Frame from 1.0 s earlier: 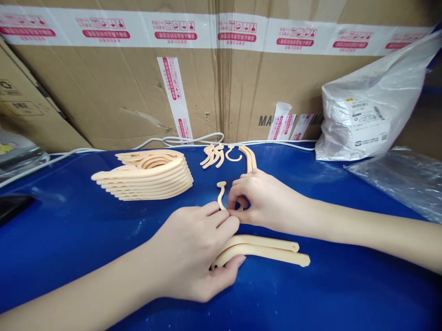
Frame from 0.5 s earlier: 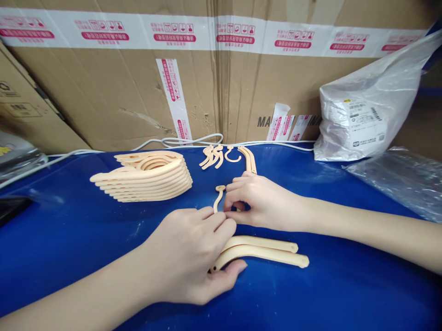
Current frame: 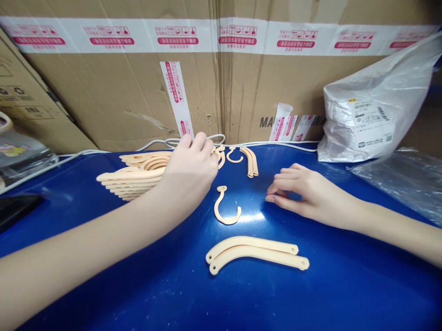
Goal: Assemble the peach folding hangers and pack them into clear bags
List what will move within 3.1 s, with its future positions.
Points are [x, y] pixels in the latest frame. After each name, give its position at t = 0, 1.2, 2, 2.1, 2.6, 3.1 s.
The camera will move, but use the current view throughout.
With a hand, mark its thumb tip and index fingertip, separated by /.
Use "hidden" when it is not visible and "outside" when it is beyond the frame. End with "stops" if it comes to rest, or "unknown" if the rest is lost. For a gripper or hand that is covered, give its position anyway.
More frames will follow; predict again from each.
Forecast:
short notched peach hanger tip: hidden [246, 164] [261, 199] stops
left hand: [211, 164]/[205, 165] [233, 156]/[219, 162] [236, 162]/[225, 165] [235, 153]/[225, 154] [235, 163]/[225, 155] [263, 195]/[249, 205]
right hand: [268, 199]/[272, 204] [286, 181]/[278, 155] [282, 194]/[277, 192] [283, 192]/[278, 192] [283, 193]/[276, 190] [295, 181]/[283, 152]

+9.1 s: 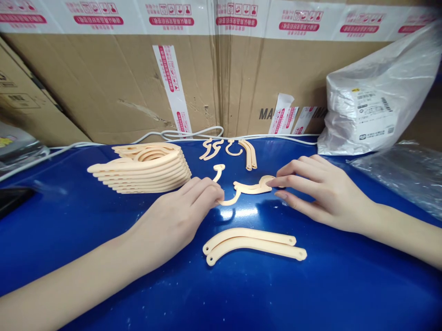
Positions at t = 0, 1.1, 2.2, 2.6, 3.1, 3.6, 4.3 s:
peach hanger hook: [221, 195] [254, 177] [259, 172] [261, 171] stops
long curved peach hanger arm: [255, 244] [255, 245] [234, 210] [186, 224] [208, 211] [218, 217] [228, 217]
left hand: [212, 200]/[219, 204] [227, 242]/[232, 228] [216, 195]/[217, 198] [212, 179]/[218, 204] [221, 215]/[206, 227] [228, 222]/[214, 235] [223, 226]/[230, 231]
right hand: [281, 194]/[270, 189] [251, 194]/[264, 205] [253, 196]/[256, 196] [253, 198]/[253, 200] [252, 197]/[258, 190] [254, 194]/[258, 186] [255, 194]/[253, 177]

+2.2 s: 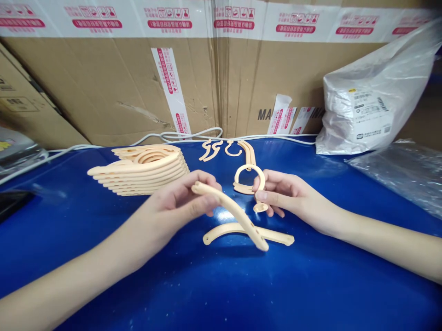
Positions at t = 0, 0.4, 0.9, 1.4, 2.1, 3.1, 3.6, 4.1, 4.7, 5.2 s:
peach hanger hook: [259, 172] [262, 171] [263, 173] [266, 170] [264, 172] [265, 174] [266, 174] [263, 177] [241, 169] [224, 170]
long curved peach hanger arm: [235, 210] [188, 225] [209, 212] [219, 217] [229, 218] [231, 216] [233, 216] [231, 216] [206, 234] [187, 243]
left hand: [218, 195]/[218, 198] [214, 179]/[219, 204] [222, 215]/[207, 227] [230, 221]/[216, 235] [225, 226]/[231, 231] [221, 220]/[232, 218] [224, 224]/[227, 216] [224, 222]/[226, 216] [235, 211]/[232, 228] [228, 208]/[225, 220]
right hand: [254, 195]/[257, 196] [253, 198]/[253, 199] [252, 196]/[258, 190] [254, 194]/[259, 186] [256, 194]/[253, 178] [253, 197]/[256, 182] [254, 196]/[246, 163] [250, 201]/[243, 167] [248, 235]/[238, 228] [262, 223]/[246, 226]

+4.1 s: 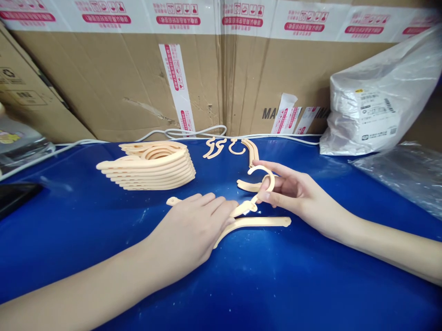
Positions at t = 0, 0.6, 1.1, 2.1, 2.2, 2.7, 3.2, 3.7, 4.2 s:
peach hanger hook: [270, 174] [250, 165] [233, 166] [235, 171] [235, 171] [236, 176] [236, 175] [239, 174] [247, 177]
long curved peach hanger arm: [236, 211] [214, 228] [195, 235] [197, 239] [197, 238] [197, 243] [197, 244] [203, 238] [212, 232]
left hand: [233, 215]/[233, 211] [245, 205]/[241, 221] [236, 203]/[233, 214] [238, 198]/[245, 206] [239, 198]/[245, 206] [237, 208]/[243, 211] [239, 213]/[243, 221] [238, 212]/[246, 227] [235, 214]/[240, 237]
right hand: [257, 196]/[250, 164] [255, 229]/[244, 222] [269, 217]/[253, 221] [257, 220]/[241, 205] [256, 218]/[241, 205] [256, 219]/[245, 208] [256, 232]/[244, 215] [257, 234]/[244, 219] [256, 235]/[242, 219]

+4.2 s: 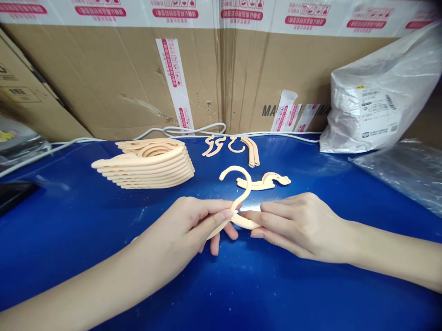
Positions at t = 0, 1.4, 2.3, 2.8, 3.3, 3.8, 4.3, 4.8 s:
peach hanger hook: [247, 175] [246, 177] [271, 175] [280, 178] [274, 182] [269, 177] [267, 179] [268, 170]
long curved peach hanger arm: [211, 232] [157, 208] [278, 213] [292, 207] [288, 207] [264, 206] [257, 213] [257, 204]
long curved peach hanger arm: [250, 224] [259, 192] [274, 166] [282, 169] [273, 175] [276, 173] [279, 170] [279, 164]
short notched peach hanger tip: [257, 188] [257, 188] [261, 182] [253, 196] [207, 220] [220, 212] [231, 204] hidden
short notched peach hanger tip: [264, 181] [264, 181] [269, 179] [258, 186] [217, 206] [228, 195] [225, 192] [229, 199]
left hand: [235, 213]/[240, 236] [237, 221]/[228, 220] [262, 219]/[269, 205] [239, 251]/[253, 201] [208, 235]/[219, 206] [230, 197]/[233, 207] [231, 193]/[231, 204] [235, 201]/[230, 215]
right hand: [256, 234]/[241, 217] [261, 214]/[249, 195] [291, 172]/[285, 179] [292, 169]/[284, 166] [279, 180]/[279, 181] [270, 211]/[277, 217] [265, 216]/[268, 218] [263, 208]/[251, 201]

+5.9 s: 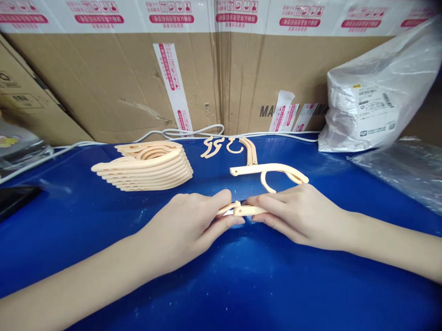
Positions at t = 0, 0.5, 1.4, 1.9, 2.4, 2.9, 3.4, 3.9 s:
peach hanger hook: [263, 177] [260, 181] [258, 187] [258, 186] [257, 185] [255, 179] [229, 176] [252, 175]
long curved peach hanger arm: [257, 211] [255, 214] [259, 216] [258, 216] [256, 217] [256, 220] [256, 222] [265, 248]
long curved peach hanger arm: [272, 166] [269, 173] [267, 179] [266, 178] [266, 177] [264, 168] [236, 173] [260, 177]
short notched peach hanger tip: [225, 209] [227, 215] [229, 222] [229, 223] [228, 225] [192, 223] [144, 221] [154, 233]
left hand: [239, 216]/[216, 224] [239, 218]/[217, 223] [234, 218]/[214, 222] [242, 231]/[220, 219] [236, 226]/[221, 221] [233, 214]/[228, 229] [232, 241]/[220, 250] [241, 281]/[221, 279]
right hand: [257, 218]/[249, 212] [255, 220]/[258, 222] [257, 224]/[264, 229] [256, 223]/[267, 230] [256, 224]/[262, 228] [257, 234]/[242, 212] [265, 183]/[253, 186] [260, 187]/[255, 179]

